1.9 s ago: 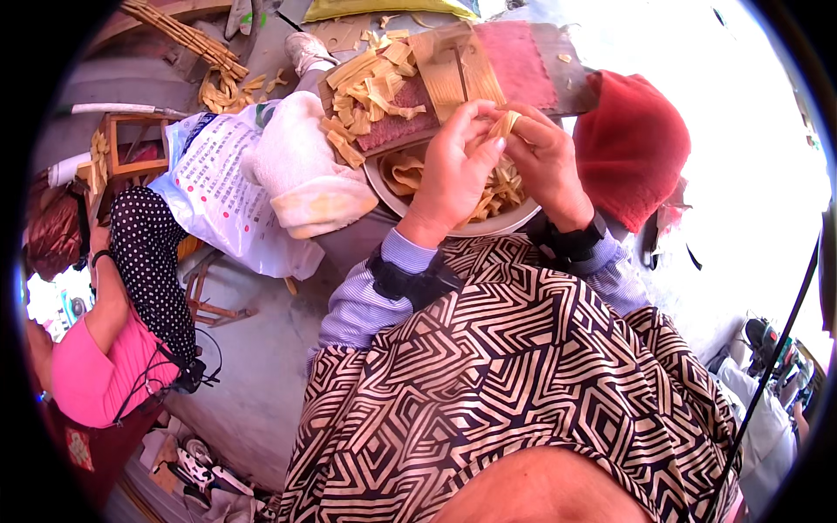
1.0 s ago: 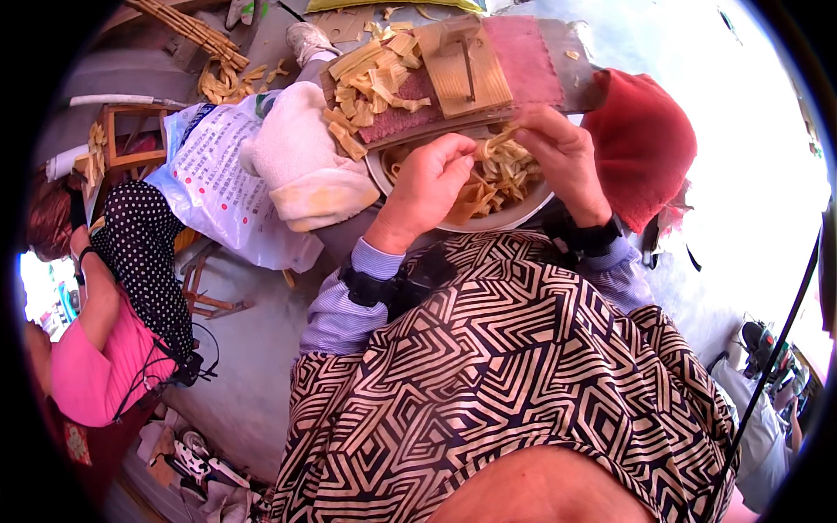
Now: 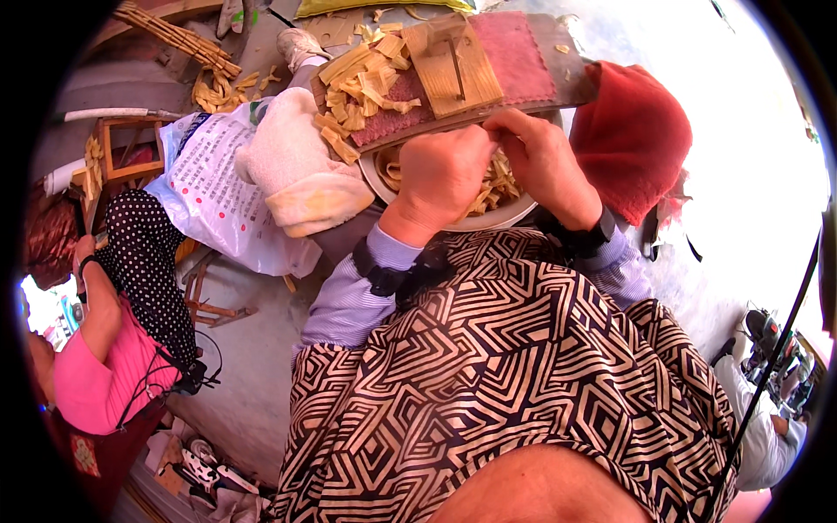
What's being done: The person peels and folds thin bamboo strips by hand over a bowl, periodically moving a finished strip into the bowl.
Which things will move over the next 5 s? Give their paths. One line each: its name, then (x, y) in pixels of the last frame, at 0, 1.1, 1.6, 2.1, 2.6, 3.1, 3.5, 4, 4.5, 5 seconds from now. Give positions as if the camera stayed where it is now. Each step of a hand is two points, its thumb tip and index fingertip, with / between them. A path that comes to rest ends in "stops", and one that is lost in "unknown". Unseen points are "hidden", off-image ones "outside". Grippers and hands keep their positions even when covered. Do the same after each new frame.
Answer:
long pale yellow bamboo strip: (493, 139) (485, 147) (463, 84) (426, 77) (481, 117) (459, 148) (483, 185) (503, 121) (502, 133) (507, 124)
left hand: (492, 146)/(480, 147) (472, 142)/(476, 162) (438, 88)/(442, 88) (418, 74)/(413, 73) (495, 132)/(493, 128) (498, 166)/(498, 175) (479, 127)/(488, 132) (508, 145)/(514, 135) (483, 148)/(494, 121) (493, 138)/(491, 148)
right hand: (500, 139)/(489, 121) (503, 146)/(498, 140) (491, 80)/(491, 75) (505, 83)/(495, 69) (496, 141)/(507, 138) (480, 166)/(477, 146) (487, 199)/(484, 207) (508, 127)/(500, 109) (501, 129)/(478, 142) (518, 124)/(519, 115)

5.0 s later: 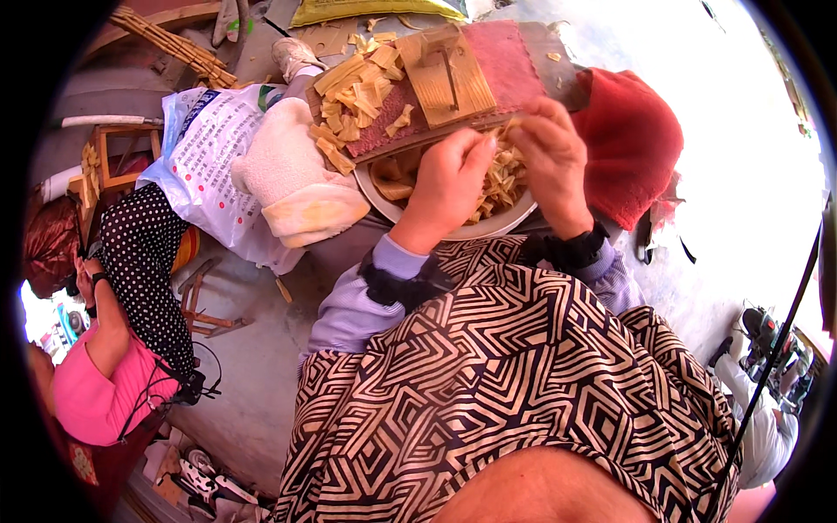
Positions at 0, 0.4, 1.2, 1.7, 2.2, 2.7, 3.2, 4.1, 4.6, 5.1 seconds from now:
long pale yellow bamboo strip: (501, 133) (469, 159) (461, 105) (445, 87) (452, 115) (479, 192) (502, 119) (492, 125) (477, 150) (470, 152)
left hand: (487, 147)/(486, 157) (458, 166)/(458, 157) (441, 105)/(444, 108) (424, 82)/(424, 82) (430, 114)/(429, 115) (481, 121)/(490, 135) (507, 147)/(517, 142) (482, 128)/(473, 126) (459, 163)/(456, 154) (460, 161)/(458, 158)
right hand: (512, 133)/(512, 124) (508, 155)/(499, 111) (492, 88)/(481, 91) (475, 82)/(473, 79) (500, 113)/(501, 95) (471, 204)/(474, 209) (502, 121)/(491, 97) (496, 139)/(499, 127) (496, 162)/(489, 128) (496, 161)/(493, 152)

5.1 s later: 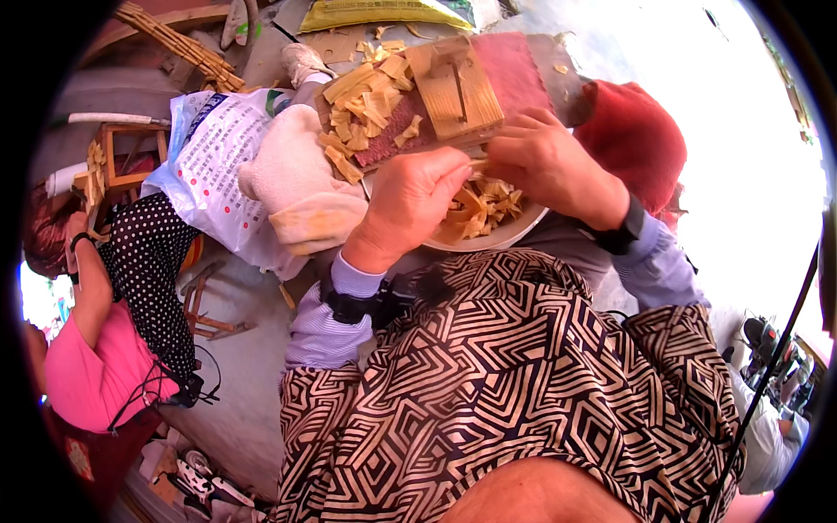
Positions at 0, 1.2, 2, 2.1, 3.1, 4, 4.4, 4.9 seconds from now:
long pale yellow bamboo strip: (477, 165) (461, 106) (428, 119) (426, 115) (545, 177) (512, 149) (514, 165) (499, 168)
left hand: (467, 173)/(465, 171) (432, 107)/(437, 104) (435, 132)/(437, 126) (452, 132)/(453, 125) (535, 208)/(548, 183) (503, 173)/(515, 174) (502, 194)/(513, 195) (481, 177)/(489, 156)
right hand: (503, 174)/(500, 165) (502, 99)/(514, 112) (516, 137)/(510, 145) (506, 152)/(501, 157) (546, 115)/(557, 124) (515, 152)/(507, 125) (508, 169)/(525, 168) (490, 171)/(488, 177)

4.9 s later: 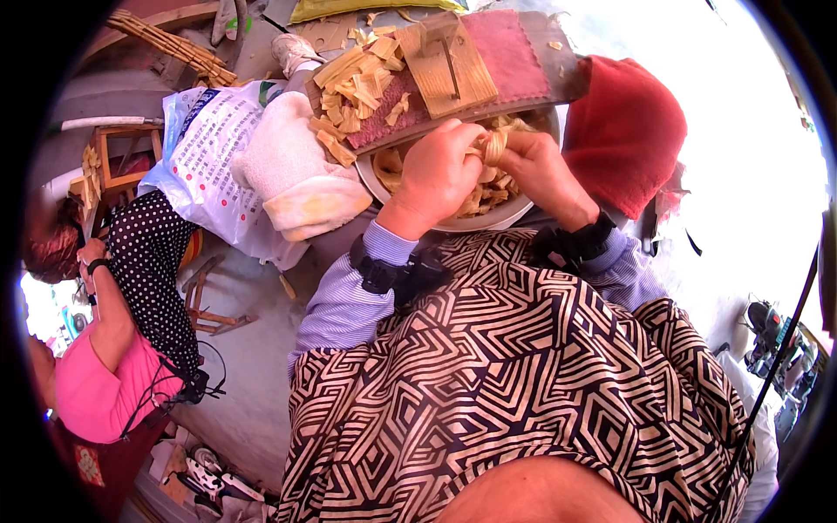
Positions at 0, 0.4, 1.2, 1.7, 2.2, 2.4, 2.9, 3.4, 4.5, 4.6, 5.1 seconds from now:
long pale yellow bamboo strip: (494, 145) (500, 130) (483, 144) (491, 154) (483, 155) (473, 132) (460, 73) (448, 110) (501, 116) (498, 123) (492, 133)
left hand: (476, 154)/(483, 133) (491, 132)/(489, 140) (468, 151)/(469, 140) (469, 164)/(472, 167) (474, 165)/(477, 168) (457, 139)/(462, 144) (435, 76)/(435, 79) (433, 107)/(436, 108) (509, 138)/(517, 134) (500, 149)/(510, 147) (475, 143)/(487, 120)
right hand: (485, 148)/(484, 155) (516, 125)/(517, 120) (504, 146)/(493, 102) (517, 168)/(521, 164) (501, 161)/(510, 156) (494, 133)/(498, 144) (488, 67)/(486, 66) (499, 107)/(496, 94) (504, 126)/(493, 101) (502, 132)/(491, 108) (490, 127)/(468, 144)

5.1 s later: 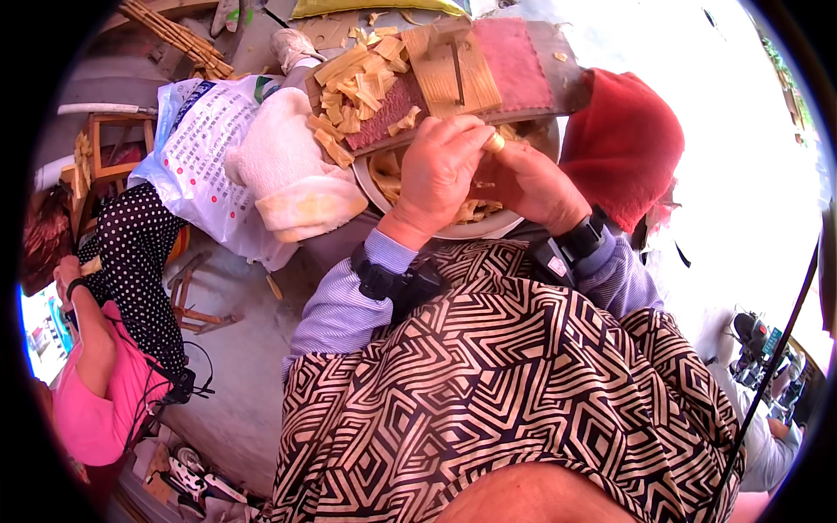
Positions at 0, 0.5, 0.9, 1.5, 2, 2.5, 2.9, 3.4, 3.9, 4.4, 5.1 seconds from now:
long pale yellow bamboo strip: (494, 141) (495, 132) (473, 157) (479, 151) (473, 118) (459, 81) (465, 75) (425, 94) (385, 287) (442, 240) (499, 131)
left hand: (476, 150)/(490, 128) (490, 136)/(484, 136) (450, 167)/(447, 160) (475, 172)/(464, 175) (443, 120)/(452, 121) (440, 78)/(440, 78) (443, 75)/(442, 78) (414, 94)/(412, 97) (220, 434)/(175, 460) (505, 135)/(516, 133) (499, 151)/(508, 145)
right hand: (492, 135)/(469, 151) (497, 146)/(494, 135) (513, 164)/(519, 104) (491, 179)/(491, 162) (505, 102)/(490, 106) (487, 72)/(483, 71) (495, 71)/(492, 64) (516, 82)/(508, 97) (543, 94)/(523, 81) (503, 104)/(513, 110) (501, 132)/(501, 131)

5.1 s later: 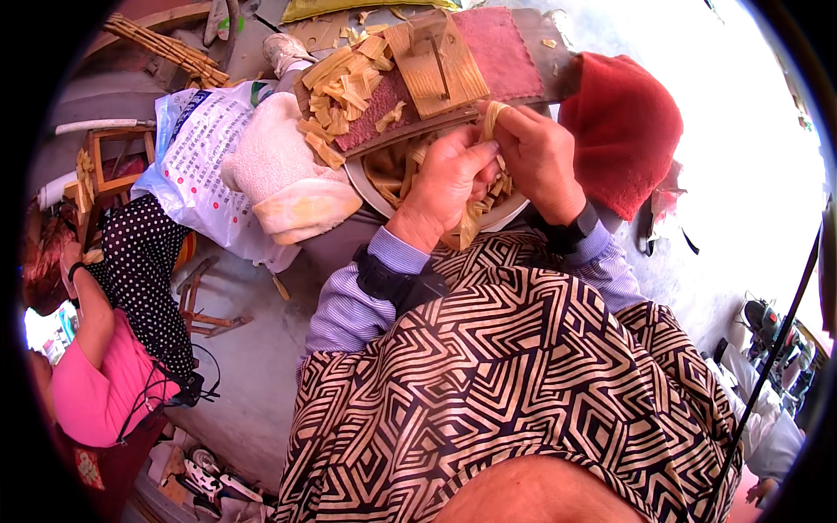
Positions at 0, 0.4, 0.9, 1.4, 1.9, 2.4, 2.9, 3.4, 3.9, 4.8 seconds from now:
long pale yellow bamboo strip: (492, 122) (483, 129) (482, 138) (487, 134) (473, 137) (480, 151) (480, 137) (454, 75) (462, 108) (428, 213)
left hand: (492, 142)/(502, 136) (468, 143)/(475, 125) (492, 159)/(488, 123) (481, 146)/(494, 158) (454, 147)/(449, 150) (460, 156)/(455, 177) (465, 129)/(465, 152) (429, 77)/(432, 82) (446, 106)/(451, 109) (667, 218)/(701, 214)
right hand: (493, 123)/(493, 122) (478, 130)/(472, 142) (484, 144)/(472, 138) (501, 123)/(500, 111) (494, 144)/(491, 127) (517, 158)/(522, 147) (502, 136)/(497, 129) (485, 69)/(482, 64) (493, 106)/(484, 83) (647, 134)/(634, 105)

